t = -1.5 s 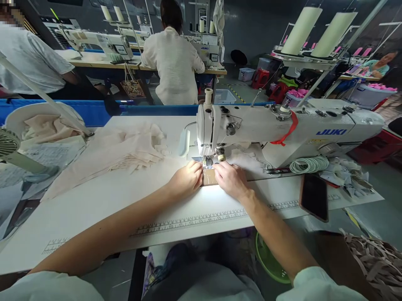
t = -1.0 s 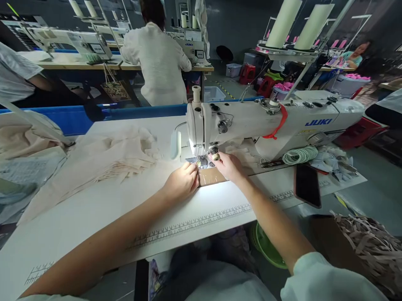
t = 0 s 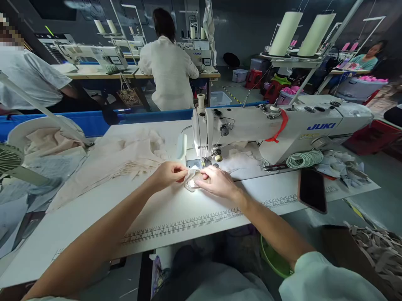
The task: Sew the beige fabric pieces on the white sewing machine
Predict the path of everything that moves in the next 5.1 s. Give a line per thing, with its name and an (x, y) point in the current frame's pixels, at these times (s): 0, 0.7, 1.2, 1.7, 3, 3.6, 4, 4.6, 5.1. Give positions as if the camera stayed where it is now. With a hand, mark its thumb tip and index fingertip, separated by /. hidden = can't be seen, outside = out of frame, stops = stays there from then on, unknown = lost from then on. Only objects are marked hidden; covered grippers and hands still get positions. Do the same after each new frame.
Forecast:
sheer beige fabric piece: (188, 181) (144, 201) (143, 199) (143, 199) (143, 199) hidden hidden hidden hidden
sheer beige fabric piece: hidden hidden (138, 162) (138, 176) (148, 182) stops
left hand: (189, 172)/(185, 179) (152, 179)/(152, 182) (145, 143)/(148, 150) (166, 174)/(164, 182) (200, 174)/(195, 176) (194, 187)/(204, 179) (198, 181)/(204, 174) (201, 179)/(204, 176) (199, 177)/(205, 173)
right hand: (196, 181)/(199, 179) (200, 177)/(199, 182) (214, 174)/(210, 177) (207, 186)/(201, 183) (211, 178)/(205, 176) (209, 182)/(204, 180) (219, 170)/(212, 170) (215, 164)/(213, 168) (214, 160)/(216, 165)

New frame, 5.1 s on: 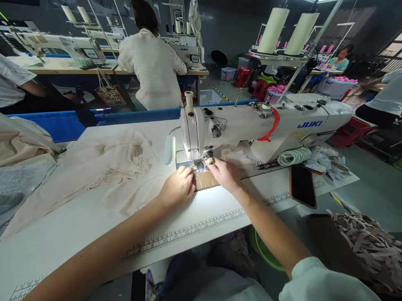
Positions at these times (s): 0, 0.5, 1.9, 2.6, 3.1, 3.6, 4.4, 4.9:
small white mesh piece: hidden hidden hidden (232, 162) (231, 163) (232, 163) (225, 165) (223, 168)
right hand: (206, 161)/(208, 167) (207, 166)/(207, 171) (216, 260)/(210, 260) (237, 161)/(236, 159) (236, 159)/(235, 161) (236, 160)/(234, 162) (235, 166)/(231, 165) (231, 168)/(226, 168)

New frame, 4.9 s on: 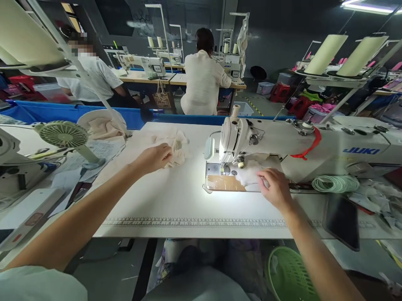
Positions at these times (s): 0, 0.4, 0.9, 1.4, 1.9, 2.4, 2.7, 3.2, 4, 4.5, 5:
small white mesh piece: (249, 176) (222, 183) (224, 180) (224, 181) (223, 181) (224, 180) (223, 180) (223, 180) (223, 179) (224, 179) (228, 174)
sheer beige fabric piece: (165, 157) (179, 174) (194, 180) (194, 182) (190, 183) (192, 186) (191, 186) (191, 186) (188, 186) (195, 178) (195, 174)
left hand: (170, 156)/(168, 160) (199, 171)/(194, 174) (215, 177)/(213, 178) (208, 175)/(211, 174) (201, 175)/(201, 175) (219, 176)/(212, 178) (220, 178)/(213, 178) (217, 179)/(213, 179) (217, 178)/(213, 179) (216, 185)/(221, 184) (217, 182)/(220, 180)
right hand: (257, 178)/(252, 177) (208, 193)/(210, 187) (221, 186)/(219, 180) (220, 186)/(221, 185) (220, 186)/(220, 185) (220, 187)/(220, 186) (221, 186)/(220, 184) (221, 187)/(219, 183) (225, 184)/(220, 181) (224, 186)/(222, 185) (232, 178)/(226, 178)

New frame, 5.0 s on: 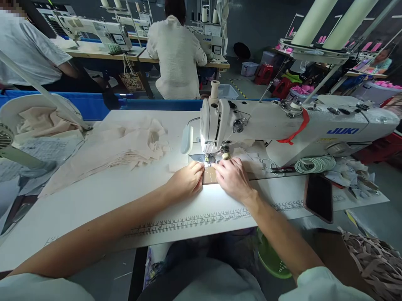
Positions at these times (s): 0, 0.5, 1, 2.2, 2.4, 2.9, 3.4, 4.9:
small white mesh piece: (214, 165) (216, 164) (221, 162) (200, 170) (202, 172) (215, 172) (209, 177) (211, 171)
sheer beige fabric piece: (176, 170) (176, 169) (177, 168) (174, 195) (142, 210) (120, 210) stops
sheer beige fabric piece: hidden hidden hidden hidden hidden (135, 157) (131, 173) (147, 173)
left hand: (202, 175)/(205, 172) (202, 174)/(206, 170) (203, 174)/(205, 174) (187, 174)/(183, 181) (166, 172)/(162, 179) (149, 154)/(155, 156) (156, 162)/(156, 166) (205, 169)/(200, 172)
right hand: (218, 169)/(212, 169) (219, 167)/(215, 167) (219, 155)/(221, 163) (197, 175)/(200, 174) (201, 174)/(199, 174) (211, 172)/(212, 177) (210, 184)/(200, 180) (215, 177)/(208, 175)

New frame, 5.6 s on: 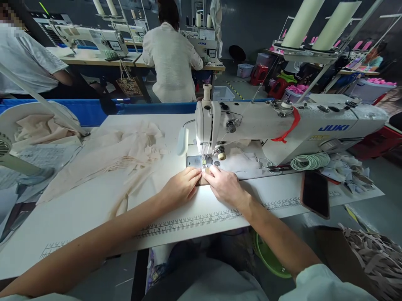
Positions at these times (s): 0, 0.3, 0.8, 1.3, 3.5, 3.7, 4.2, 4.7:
small white mesh piece: (207, 171) (213, 164) (214, 165) (218, 164) hidden hidden hidden hidden
left hand: (193, 184)/(205, 176) (196, 177)/(205, 171) (198, 175)/(205, 170) (199, 175)/(205, 171) (165, 261)/(170, 253) (216, 278)/(224, 284) (236, 158)/(233, 157) (215, 170)/(213, 176)
right hand: (210, 180)/(204, 176) (220, 170)/(213, 169) (220, 171)/(215, 172) (217, 154)/(220, 163) (242, 197)/(238, 203) (248, 161)/(243, 162) (246, 160)/(244, 161) (244, 166)/(242, 166)

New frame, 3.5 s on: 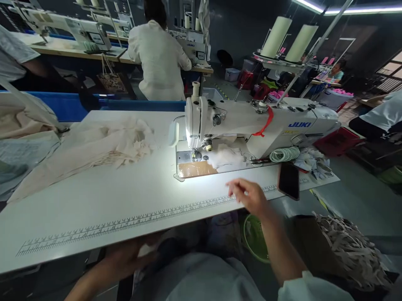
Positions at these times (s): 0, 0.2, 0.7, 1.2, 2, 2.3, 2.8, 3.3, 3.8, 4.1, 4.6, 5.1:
small white mesh piece: hidden (221, 157) (227, 158) (217, 160) (221, 160) (218, 160) (197, 168) (194, 168) (195, 167) (199, 166) (197, 167) (196, 167)
sheer beige fabric piece: hidden hidden hidden hidden (116, 152) (124, 155) (156, 172) (158, 175) (158, 174) (159, 174) (157, 175) (148, 182)
left hand: (155, 251)/(160, 245) (203, 251)/(210, 257) (223, 153)/(221, 153) (203, 163)/(201, 168) (122, 150)/(123, 154) (134, 152)/(133, 154) (184, 160)/(187, 160) (186, 165)/(185, 169) (187, 165)/(185, 170) (188, 166)/(184, 169) (189, 165)/(185, 169) (189, 178)/(195, 174)
right hand: (228, 185)/(224, 191) (233, 155)/(229, 157) (232, 155)/(230, 156) (230, 160)/(229, 161) (233, 158)/(232, 160) (226, 162)/(223, 164) (192, 176)/(193, 173) (194, 174)/(192, 170) (194, 175)/(193, 170) (200, 170)/(203, 175) (197, 172)/(194, 171) (196, 174)/(195, 175)

